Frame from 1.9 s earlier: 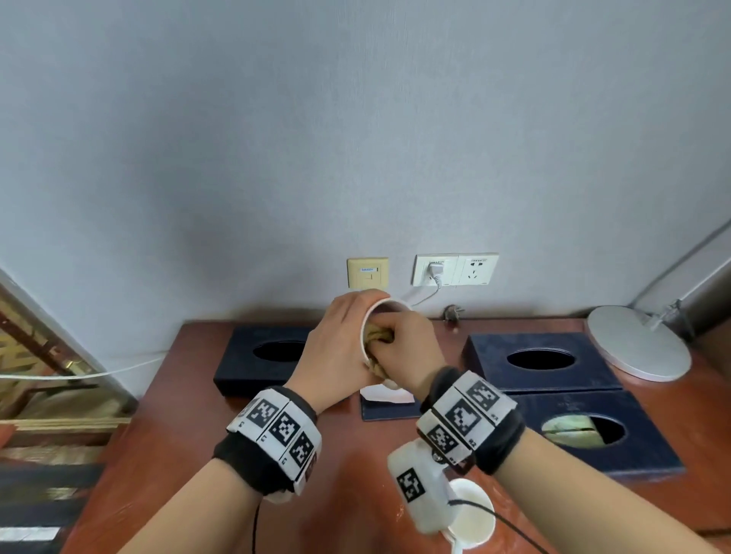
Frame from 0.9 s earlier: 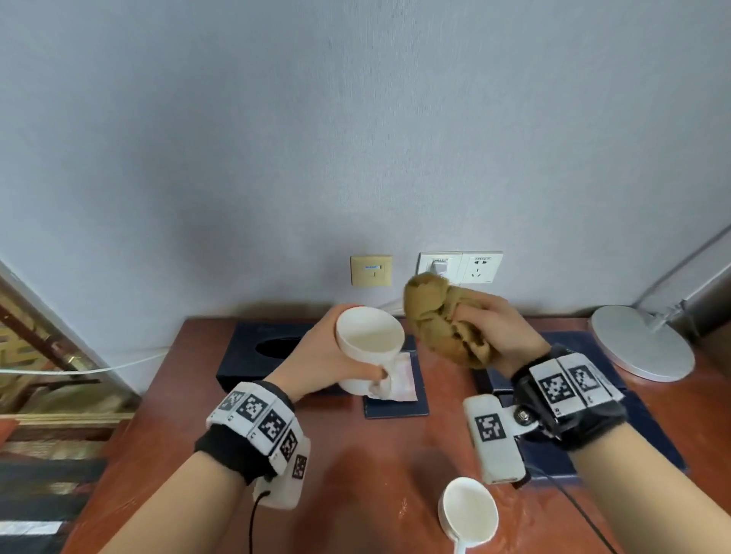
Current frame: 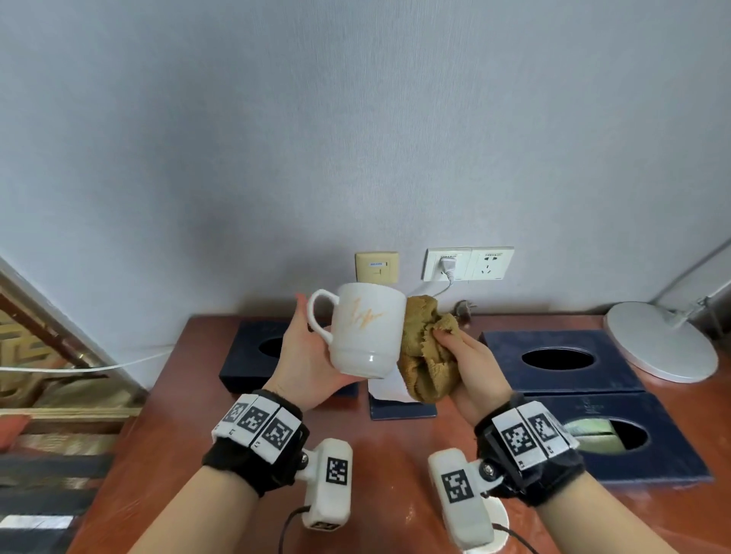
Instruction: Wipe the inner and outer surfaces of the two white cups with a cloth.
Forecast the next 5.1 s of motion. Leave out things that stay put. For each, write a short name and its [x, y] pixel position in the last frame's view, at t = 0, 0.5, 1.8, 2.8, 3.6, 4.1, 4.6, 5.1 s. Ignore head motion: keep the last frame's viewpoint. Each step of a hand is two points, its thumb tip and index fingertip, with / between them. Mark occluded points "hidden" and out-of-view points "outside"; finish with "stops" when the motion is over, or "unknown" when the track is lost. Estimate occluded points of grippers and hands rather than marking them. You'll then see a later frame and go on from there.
large white mug: [368, 330] [371, 332] [387, 371] [398, 386] [378, 370] [370, 390] [375, 374] [374, 389]
olive-brown cloth: [428, 348] [439, 329] [418, 397] [424, 393] [410, 376] [411, 370] [407, 372] [396, 379]
left hand: [330, 287]/[371, 299] [344, 302]/[372, 299] [353, 341]/[380, 359] [388, 346]/[355, 363] [366, 348]/[380, 361] [392, 362]/[365, 367] [376, 347]/[378, 364] [386, 357]/[400, 374]
right hand: [434, 331]/[419, 323] [442, 316]/[427, 311] [415, 352]/[388, 360] [420, 355]/[402, 360] [410, 351]/[399, 345] [401, 366]/[407, 355] [401, 354]/[390, 348] [398, 367]/[395, 346]

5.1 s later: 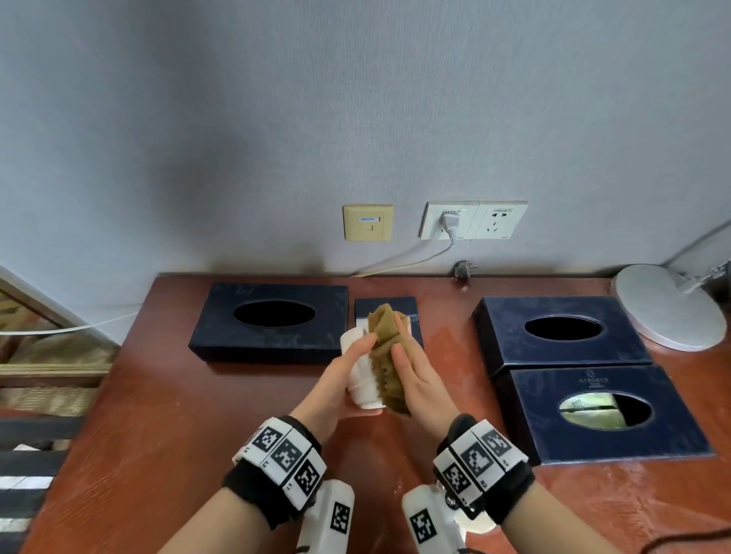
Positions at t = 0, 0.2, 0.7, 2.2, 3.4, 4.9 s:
large white mug: [362, 371] [375, 363] [373, 375] [374, 410] stops
small white cup: [477, 520] [477, 520] [477, 520] [479, 513] [449, 340] [408, 315]
olive-brown cloth: [388, 356] [409, 358] [410, 361] [488, 407] [488, 317] [435, 323]
left hand: [377, 336]/[392, 349] [347, 333]/[377, 345] [376, 393]/[356, 344] [478, 524]/[472, 433] [423, 334]/[427, 324] [372, 268]/[377, 282]
right hand: [390, 344]/[387, 318] [409, 331]/[393, 327] [402, 344]/[391, 332] [476, 388]/[469, 360] [505, 283]/[473, 277] [449, 294]/[427, 281]

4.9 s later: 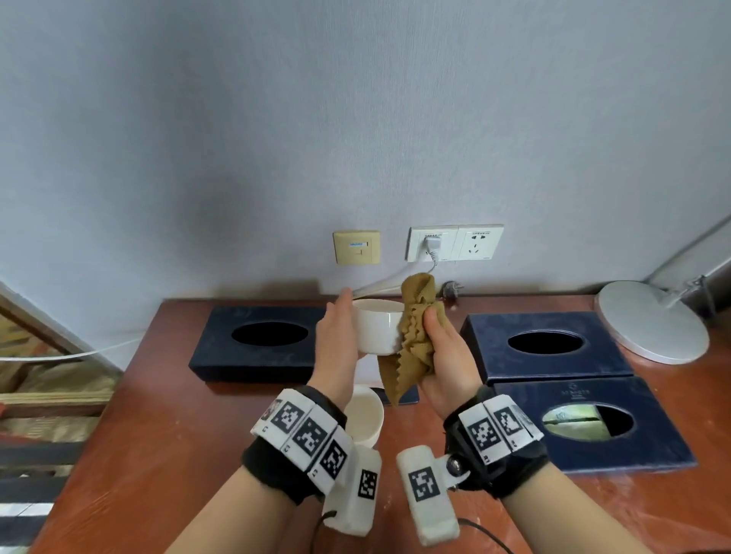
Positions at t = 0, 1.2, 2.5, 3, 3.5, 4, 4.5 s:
small white cup: [379, 326] [382, 328] [373, 339] [376, 332] [380, 338] [373, 350] [363, 344]
olive-brown cloth: [412, 336] [422, 337] [428, 337] [405, 324] [410, 328] [377, 316] [375, 321]
left hand: [353, 286]/[361, 300] [348, 292]/[385, 314] [365, 308]/[389, 335] [366, 300]/[394, 316] [371, 304]/[396, 322] [369, 305]/[401, 319] [349, 302]/[389, 317]
right hand: [424, 309]/[405, 298] [419, 321]/[414, 311] [431, 312]/[422, 306] [387, 329]/[397, 287] [395, 323]/[395, 306] [369, 330]/[366, 290] [367, 341]/[370, 294]

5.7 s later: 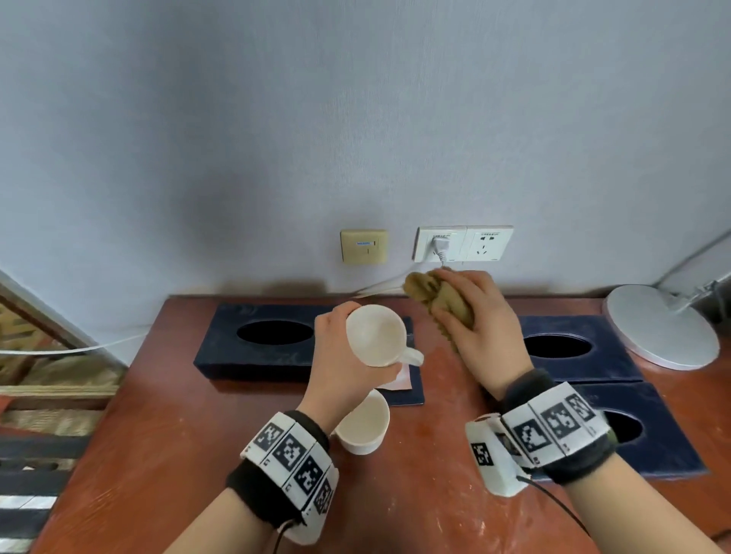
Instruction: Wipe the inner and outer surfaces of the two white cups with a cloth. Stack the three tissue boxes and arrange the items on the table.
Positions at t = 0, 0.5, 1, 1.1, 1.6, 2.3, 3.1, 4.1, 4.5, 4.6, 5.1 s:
small white cup: [377, 336] [380, 337] [387, 317] [387, 324] [393, 339] [401, 382] [430, 462] [402, 469] [384, 462] stops
olive-brown cloth: [440, 297] [379, 353] [391, 344] [396, 360] [394, 355] [407, 399] [496, 484] [450, 529] [459, 534] [464, 543] [507, 513]
left hand: [402, 367]/[373, 316] [394, 365]/[390, 311] [407, 346]/[398, 294] [407, 358]/[401, 302] [406, 362]/[415, 315] [416, 410]/[424, 355] [444, 506]/[441, 440] [406, 491]/[410, 427] [438, 518]/[463, 490] [453, 516]/[472, 493] [520, 535]/[498, 470]
right hand: [435, 307]/[434, 275] [379, 362]/[363, 345] [392, 342]/[365, 313] [404, 350]/[364, 336] [397, 362]/[380, 345] [405, 403]/[391, 402] [497, 463]/[480, 450] [459, 543]/[457, 476] [453, 531]/[460, 489] [455, 527]/[471, 514] [506, 465]/[503, 485]

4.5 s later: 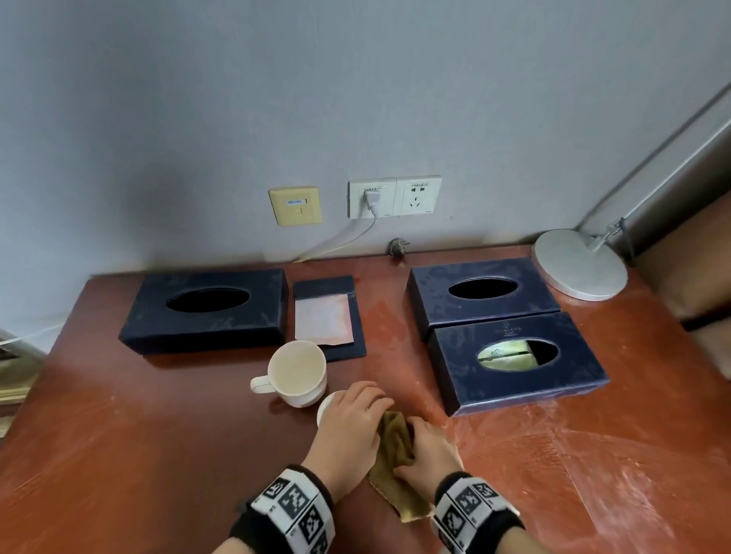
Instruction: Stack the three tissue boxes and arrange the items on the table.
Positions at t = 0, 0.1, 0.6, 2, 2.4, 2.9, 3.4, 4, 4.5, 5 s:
olive-brown cloth: [396, 463] [400, 469] [433, 434] [440, 460] [434, 506] [439, 504] [440, 454] hidden hidden hidden
empty navy tissue box: [482, 289] [482, 289] [482, 289] [482, 289] [482, 289] [482, 289] [482, 289] [483, 285] [491, 247] [487, 244]
left hand: [375, 450]/[397, 422] [387, 445]/[406, 424] [443, 449]/[427, 398] [433, 454]/[437, 393] [426, 491]/[428, 453] [430, 481]/[430, 451] [441, 316]/[420, 283] [467, 306]/[427, 257] [473, 269]/[441, 225] [462, 271]/[442, 223]
right hand: [393, 462]/[401, 426] [395, 458]/[408, 444] [432, 392]/[432, 411] [443, 456]/[446, 407] [434, 488]/[429, 445] [438, 472]/[431, 428] [542, 317]/[554, 297] [516, 299]/[518, 254] [523, 259]/[525, 225] [520, 265]/[518, 222]

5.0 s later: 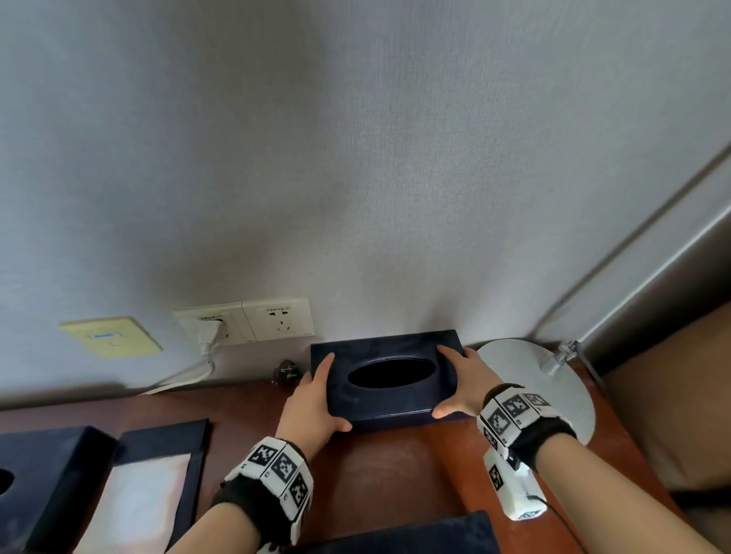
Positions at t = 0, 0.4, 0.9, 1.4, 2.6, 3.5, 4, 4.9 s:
navy tissue box with green packet: [400, 540] [400, 540] [400, 540] outside [403, 480] [406, 468] stops
left hand: [349, 423]/[330, 347] [351, 426]/[327, 349] [347, 508]/[312, 412] outside/[353, 553] outside/[378, 439] [375, 543]/[379, 425] [369, 489]/[314, 401] [229, 415]/[221, 366]
right hand: [432, 413]/[439, 340] [433, 412]/[439, 342] [442, 522]/[435, 405] outside/[398, 548] outside/[400, 433] [448, 531]/[400, 419] [466, 446]/[494, 379] [407, 384]/[395, 383]

